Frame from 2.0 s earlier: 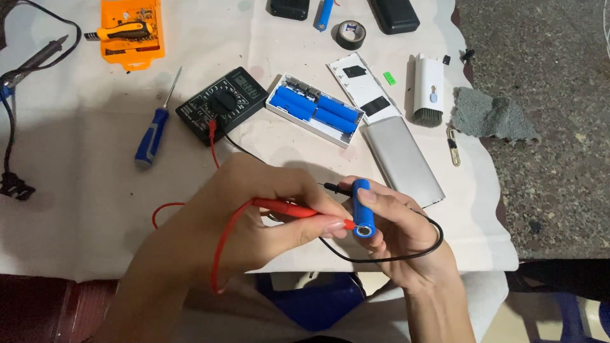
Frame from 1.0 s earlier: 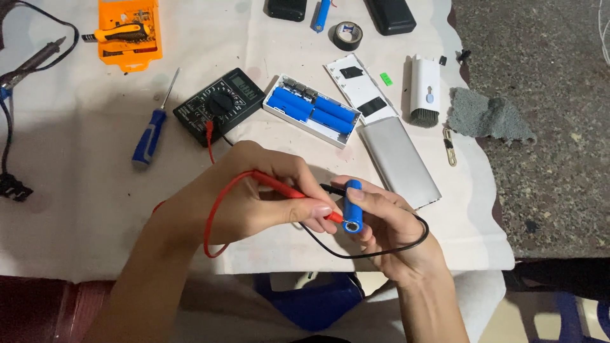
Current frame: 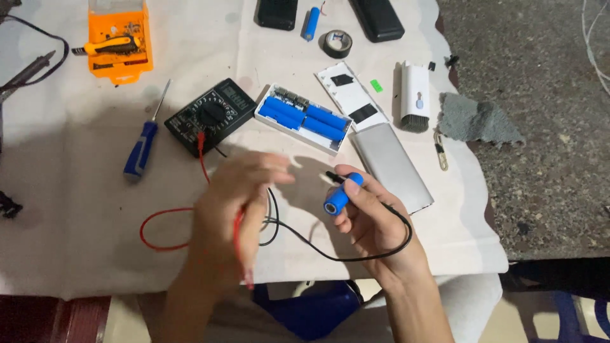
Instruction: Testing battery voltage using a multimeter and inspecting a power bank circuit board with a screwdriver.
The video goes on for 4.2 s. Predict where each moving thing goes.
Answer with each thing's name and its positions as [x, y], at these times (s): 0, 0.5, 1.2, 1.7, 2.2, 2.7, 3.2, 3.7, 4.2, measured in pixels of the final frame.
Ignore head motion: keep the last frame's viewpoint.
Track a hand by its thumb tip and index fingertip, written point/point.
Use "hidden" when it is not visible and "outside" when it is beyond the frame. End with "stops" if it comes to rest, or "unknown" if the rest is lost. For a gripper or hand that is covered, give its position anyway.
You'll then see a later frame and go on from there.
blue cylindrical battery cell: [343, 194] [351, 175] [183, 191] [168, 210] [190, 213] [316, 228] [336, 242] [341, 245] [343, 250]
red multimeter probe: [240, 233] [286, 163] stops
black multimeter probe: [339, 179] [374, 164] [360, 183] stops
blue-handled screwdriver: [146, 136] [146, 136] [146, 136] [145, 153] [202, 139] [366, 246] [382, 249] [380, 249] [379, 256]
left hand: [260, 186]/[288, 185] [265, 190]/[298, 137] [196, 183]/[202, 186] [178, 196]/[188, 212] [213, 196]/[203, 214] [323, 215]/[312, 231] [348, 226]/[332, 241] [330, 243]/[336, 236] [349, 247]/[329, 246]
right hand: [347, 184]/[333, 170] [346, 177]/[354, 172] [400, 182]/[329, 144] [121, 123]/[147, 98] [179, 110]/[125, 23] [379, 256]/[350, 221] [404, 260]/[370, 228] [405, 262]/[380, 235] [411, 262]/[379, 248]

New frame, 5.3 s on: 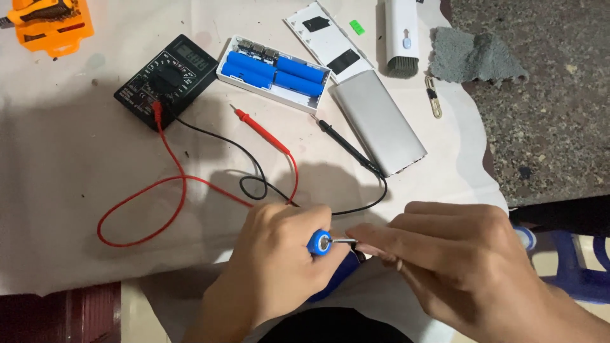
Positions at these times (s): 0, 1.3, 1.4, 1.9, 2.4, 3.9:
blue cylindrical battery cell: [319, 243] [326, 245] [324, 243] [312, 226] [302, 219] [294, 224]
blue-handled screwdriver: [367, 244] [357, 260] [355, 258] [338, 243] [327, 236] [322, 240]
left hand: [339, 238]/[302, 249] [304, 200]/[321, 234] [292, 202]/[313, 239] [285, 185]/[293, 231] [266, 211]/[293, 223] [281, 205]/[295, 222]
right hand: [383, 248]/[349, 226] [364, 277]/[361, 250] [359, 276]/[350, 259] [338, 261]/[328, 246] [326, 250]/[320, 233] [325, 261]/[305, 228]

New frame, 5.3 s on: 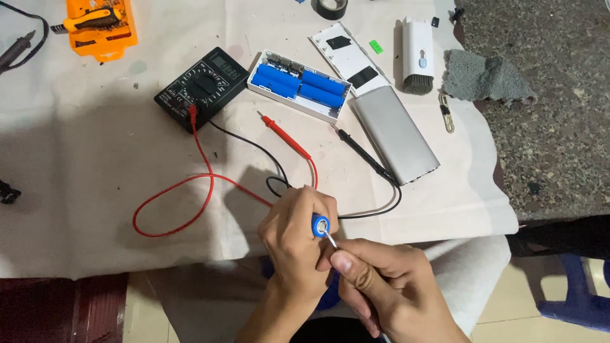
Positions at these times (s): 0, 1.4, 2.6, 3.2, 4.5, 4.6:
blue cylindrical battery cell: [320, 226] [372, 219] [379, 220] [376, 228] [272, 132] [293, 112]
blue-handled screwdriver: [336, 248] [406, 254] [388, 241] [387, 249] [466, 130] [465, 128]
left hand: [317, 219]/[323, 229] [358, 203]/[390, 201] [371, 213]/[375, 200] [366, 216]/[375, 206] [279, 111]/[263, 107] [294, 88]/[280, 91]
right hand: [338, 258]/[317, 275] [412, 275]/[381, 275] [392, 261]/[369, 257] [395, 264]/[362, 269] [472, 133]/[469, 116] [462, 135]/[466, 115]

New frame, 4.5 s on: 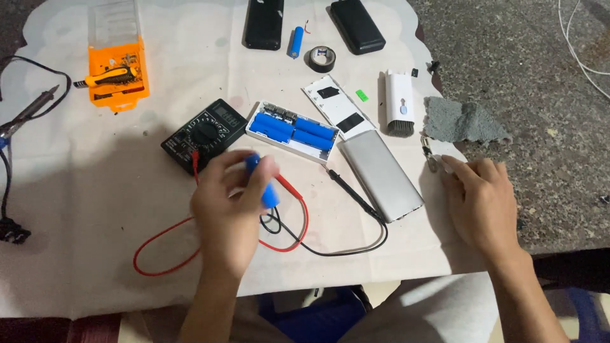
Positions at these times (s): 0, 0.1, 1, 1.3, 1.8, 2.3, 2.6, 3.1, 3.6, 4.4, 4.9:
blue cylindrical battery cell: [262, 181] [281, 162] [309, 146] [304, 144] [295, 142] [302, 143] [315, 134] stops
blue-handled screwdriver: [446, 170] [445, 169] [470, 200] stops
open white power bank with blue cells: [292, 132] [292, 132] [286, 130] [286, 128] [284, 126] [286, 128] [294, 124] [300, 115] [300, 115] [292, 129] [293, 129]
left hand: [269, 162]/[256, 156] [283, 141]/[272, 141] [264, 152]/[251, 124] [271, 153]/[259, 128] [280, 156]/[268, 119] [279, 159]/[274, 127] [280, 157]/[261, 118] [237, 152]/[234, 126] [251, 175]/[253, 156] [280, 118]/[284, 115] [279, 111]/[281, 121]
right hand: [451, 173]/[447, 157] [442, 174]/[445, 156] [311, 150]/[314, 141] [316, 153]/[316, 140] [288, 166]/[292, 124] [307, 154]/[303, 120] [327, 150]/[335, 102] unknown

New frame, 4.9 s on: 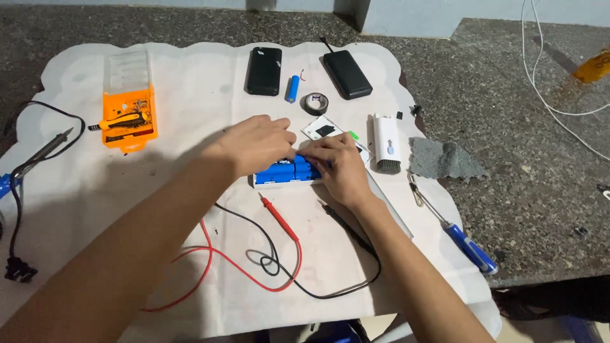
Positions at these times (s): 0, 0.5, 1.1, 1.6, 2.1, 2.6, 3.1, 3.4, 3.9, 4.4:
red multimeter probe: [278, 217] [278, 217] [278, 217] [269, 223] stops
blue-handled screwdriver: [457, 234] [457, 234] [457, 231] [399, 225] [323, 134] [307, 123] [320, 135] [321, 134] [322, 132] hidden
left hand: [278, 152]/[280, 160] [280, 162]/[282, 161] [322, 241]/[315, 216] [270, 243]/[264, 243] [277, 191]/[266, 171] [277, 183]/[268, 169] stops
right hand: [309, 158]/[299, 152] [323, 156]/[317, 146] [463, 242]/[468, 232] [396, 241]/[392, 229] [328, 136]/[324, 128] [318, 129]/[317, 109] [322, 137]/[337, 132] [329, 128]/[348, 146] [352, 130]/[350, 142] [335, 129]/[339, 149]

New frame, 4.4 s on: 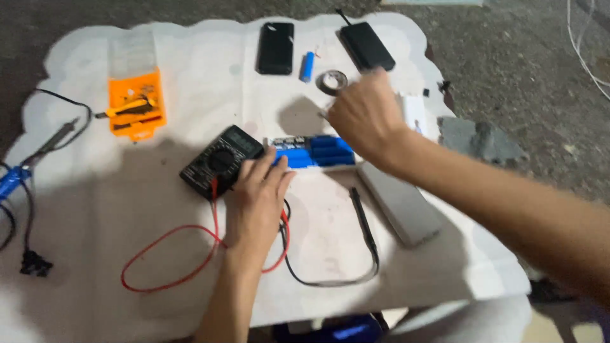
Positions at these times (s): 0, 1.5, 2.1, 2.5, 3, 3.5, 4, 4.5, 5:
blue-handled screwdriver: hidden [327, 125] [339, 145] [334, 131] [327, 144] [324, 151] [324, 153] [315, 140] hidden
open white power bank with blue cells: [311, 152] [310, 151] [312, 150] [312, 151] [310, 150] [303, 151] [307, 152] [300, 152] [291, 150]
right hand: [356, 111]/[361, 133] [357, 110]/[356, 121] [374, 149]/[370, 153] [369, 121]/[364, 134] [355, 146]/[354, 149] [351, 168]/[352, 165] [351, 166]/[352, 168] [341, 148]/[341, 155] [323, 167]/[325, 170]

